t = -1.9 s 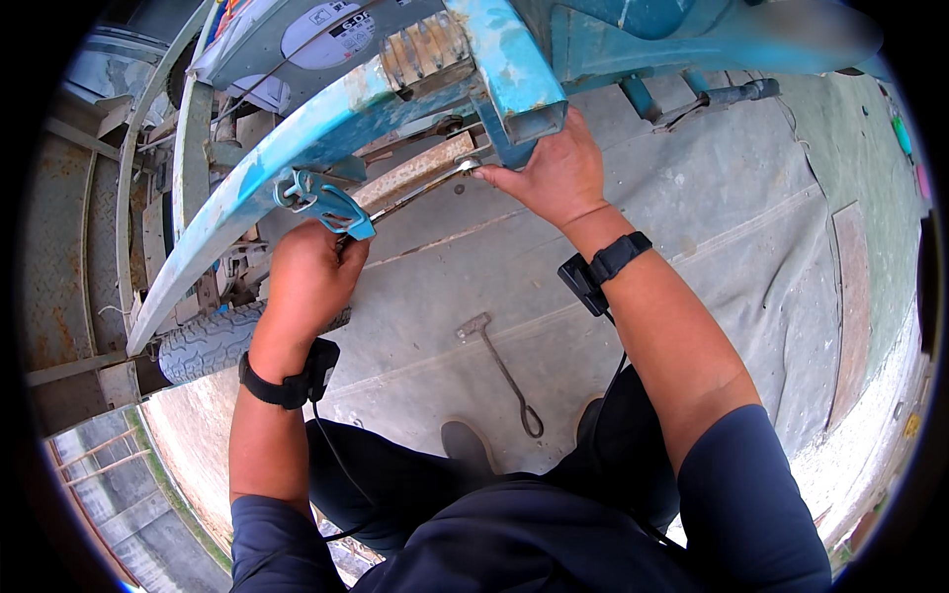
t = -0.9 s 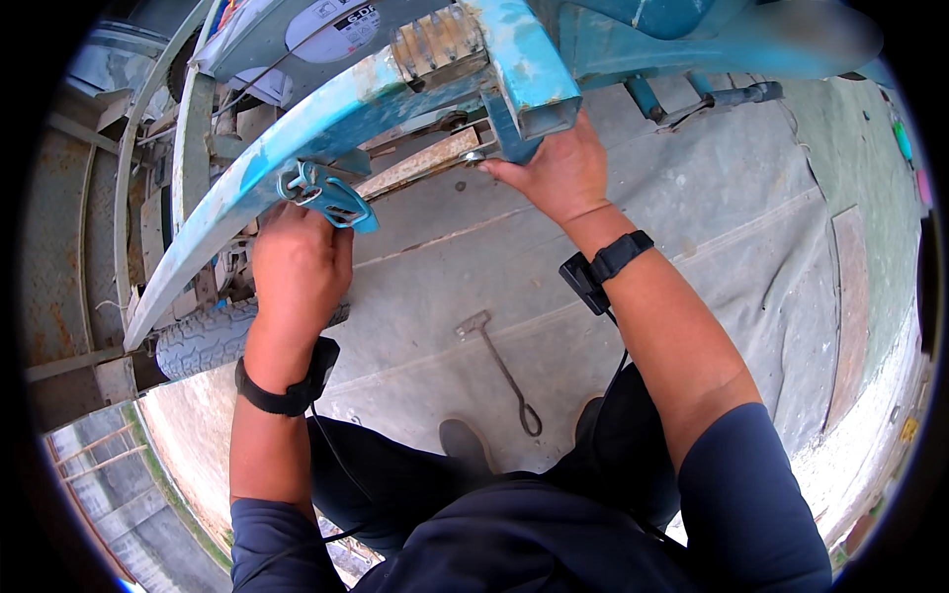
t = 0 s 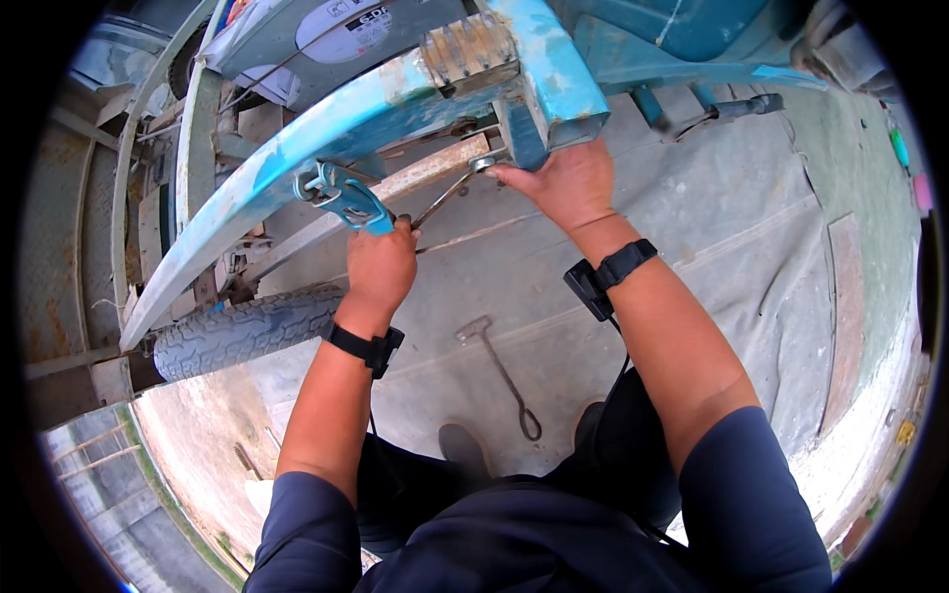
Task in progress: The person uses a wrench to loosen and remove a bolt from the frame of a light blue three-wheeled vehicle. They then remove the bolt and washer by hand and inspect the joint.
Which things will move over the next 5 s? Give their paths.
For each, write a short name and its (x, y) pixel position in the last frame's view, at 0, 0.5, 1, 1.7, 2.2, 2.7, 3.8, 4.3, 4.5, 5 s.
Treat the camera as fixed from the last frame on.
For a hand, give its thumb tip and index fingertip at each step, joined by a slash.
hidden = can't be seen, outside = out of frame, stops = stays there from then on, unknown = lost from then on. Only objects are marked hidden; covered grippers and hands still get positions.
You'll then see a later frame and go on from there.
silver metal wrench: (430, 212) (440, 204) (465, 197) (480, 190) (443, 203) (420, 203) (423, 202) (464, 196) (464, 190) (472, 177)
left hand: (412, 235)/(408, 222) (433, 223)/(421, 224) (471, 215)/(460, 215) (491, 215)/(490, 213) (436, 225)/(429, 217) (403, 227)/(398, 210) (413, 218)/(400, 221) (473, 209)/(451, 214) (476, 196)/(454, 206) (514, 196)/(522, 193)

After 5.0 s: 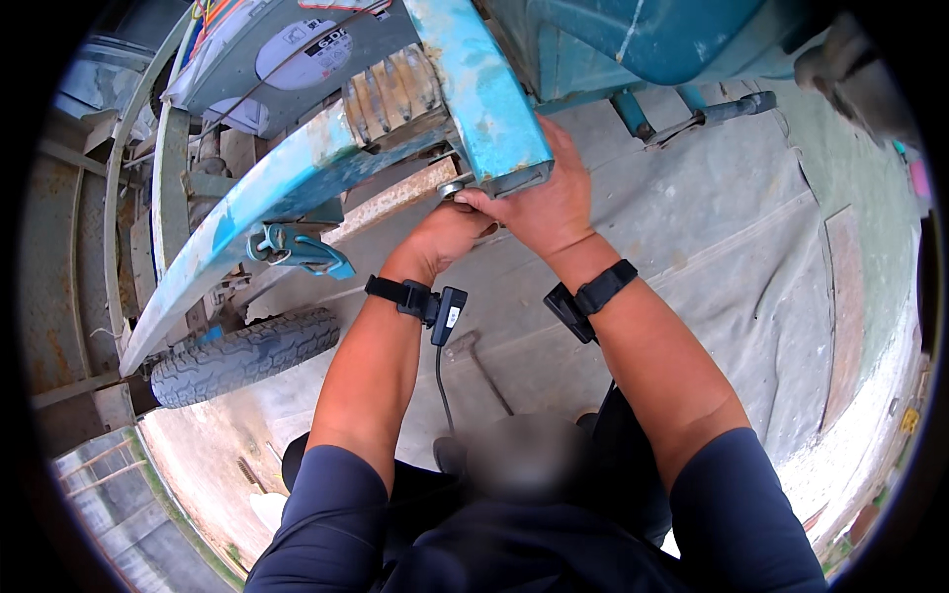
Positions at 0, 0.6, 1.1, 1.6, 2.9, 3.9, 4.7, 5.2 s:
silver metal wrench: (454, 191) (460, 197) (422, 220) (398, 220) (446, 209) (460, 190) (442, 208) (402, 217)
left hand: (497, 210)/(506, 205) (467, 216)/(465, 211) (417, 240)/(409, 226) (389, 235)/(379, 224) (452, 223)/(434, 230) (495, 209)/(500, 206) (437, 233)/(433, 223) (392, 237)/(385, 223)

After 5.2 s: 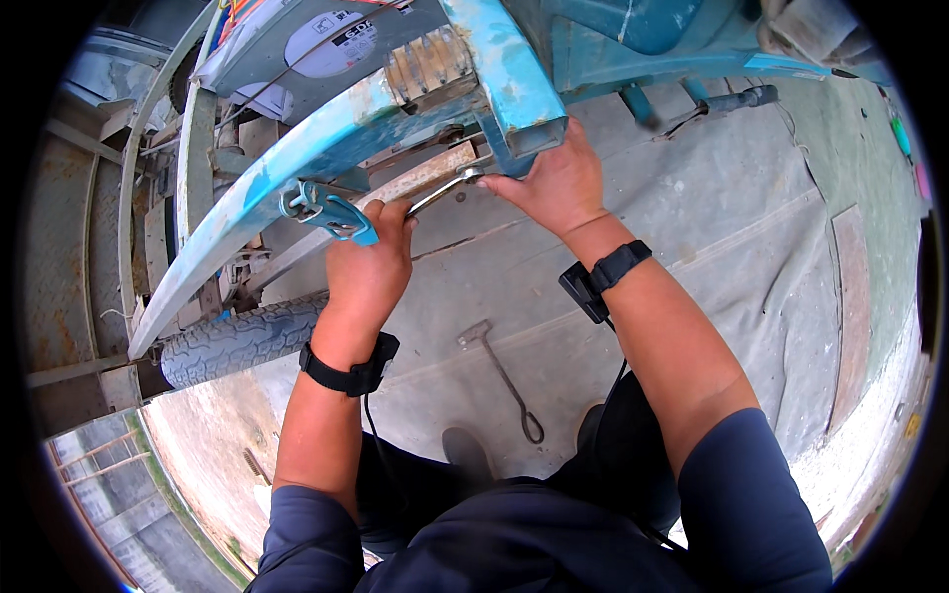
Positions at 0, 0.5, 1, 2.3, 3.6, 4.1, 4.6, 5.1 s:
silver metal wrench: (418, 205) (418, 202) (463, 198) (481, 184) (432, 214) (423, 206) (410, 210) (397, 209)
left hand: (408, 223)/(402, 210) (407, 217)/(400, 207) (468, 214)/(451, 219) (516, 197)/(524, 192) (423, 238)/(422, 211) (413, 221)/(410, 205) (386, 234)/(374, 229) (354, 242)/(342, 236)

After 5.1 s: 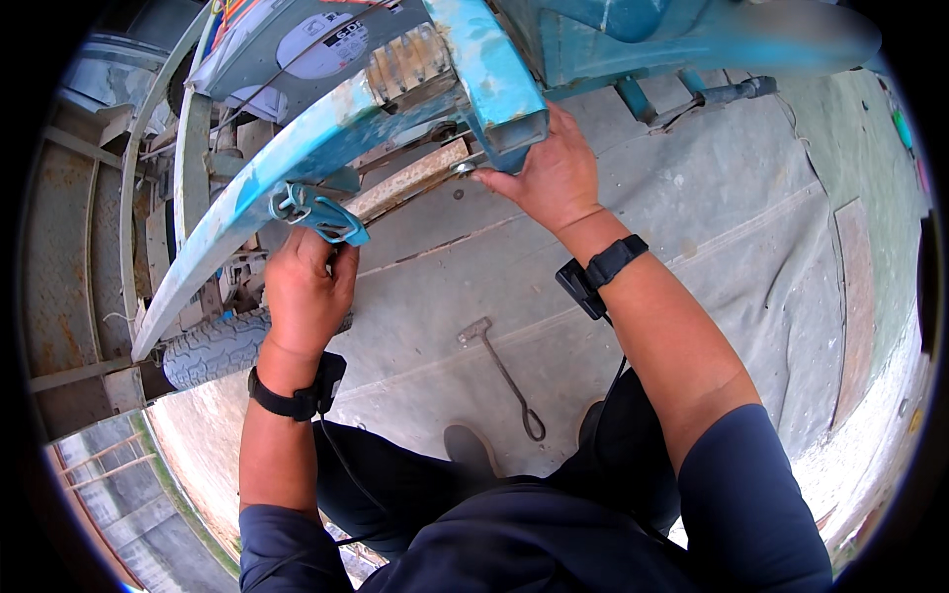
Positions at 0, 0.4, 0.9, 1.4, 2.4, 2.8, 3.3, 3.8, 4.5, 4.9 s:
silver metal wrench: (393, 208) (391, 207) (422, 214) (460, 194) (467, 174) stops
left hand: (351, 241)/(338, 235) (341, 238)/(334, 229) (419, 232)/(400, 228) (473, 192)/(461, 204) (520, 179)/(536, 171) (518, 182)/(535, 175) (519, 187)/(531, 174) (509, 191)/(515, 183) (353, 187)/(360, 166) (343, 169)/(346, 153)

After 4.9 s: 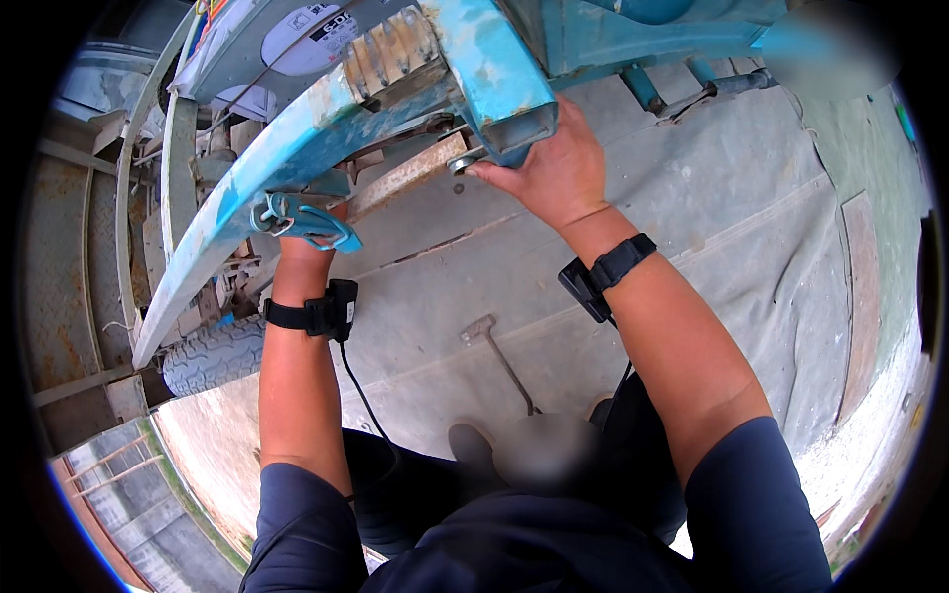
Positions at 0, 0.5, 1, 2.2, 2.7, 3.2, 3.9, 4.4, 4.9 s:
silver metal wrench: (461, 168) (461, 168) (465, 168) (467, 174) (468, 179) (457, 187) (450, 188) (424, 194) (405, 194)
left hand: (335, 168)/(338, 151) (414, 220)/(418, 202) (502, 184)/(499, 180) (506, 186)/(513, 180) (477, 190)/(474, 184) (457, 209)/(452, 186) (447, 204)/(443, 182) (416, 211)/(416, 185) (397, 210)/(398, 190)

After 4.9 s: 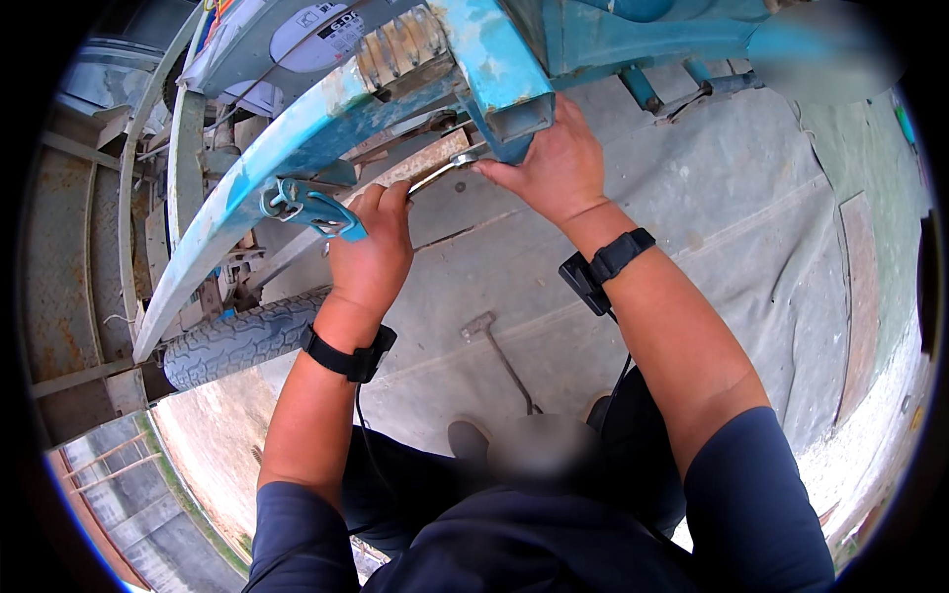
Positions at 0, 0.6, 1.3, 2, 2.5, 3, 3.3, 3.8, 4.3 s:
silver metal wrench: (411, 190) (458, 186) (466, 167) (469, 175) (457, 181) (448, 183) (433, 191) (425, 185) (399, 202)
left hand: (402, 206)/(403, 186) (465, 199)/(452, 201) (508, 167)/(520, 160) (472, 194)/(463, 185) (451, 207)/(447, 188) (440, 203)/(441, 176) (424, 212)/(426, 184) (414, 199)/(412, 184) (376, 226)/(369, 219)

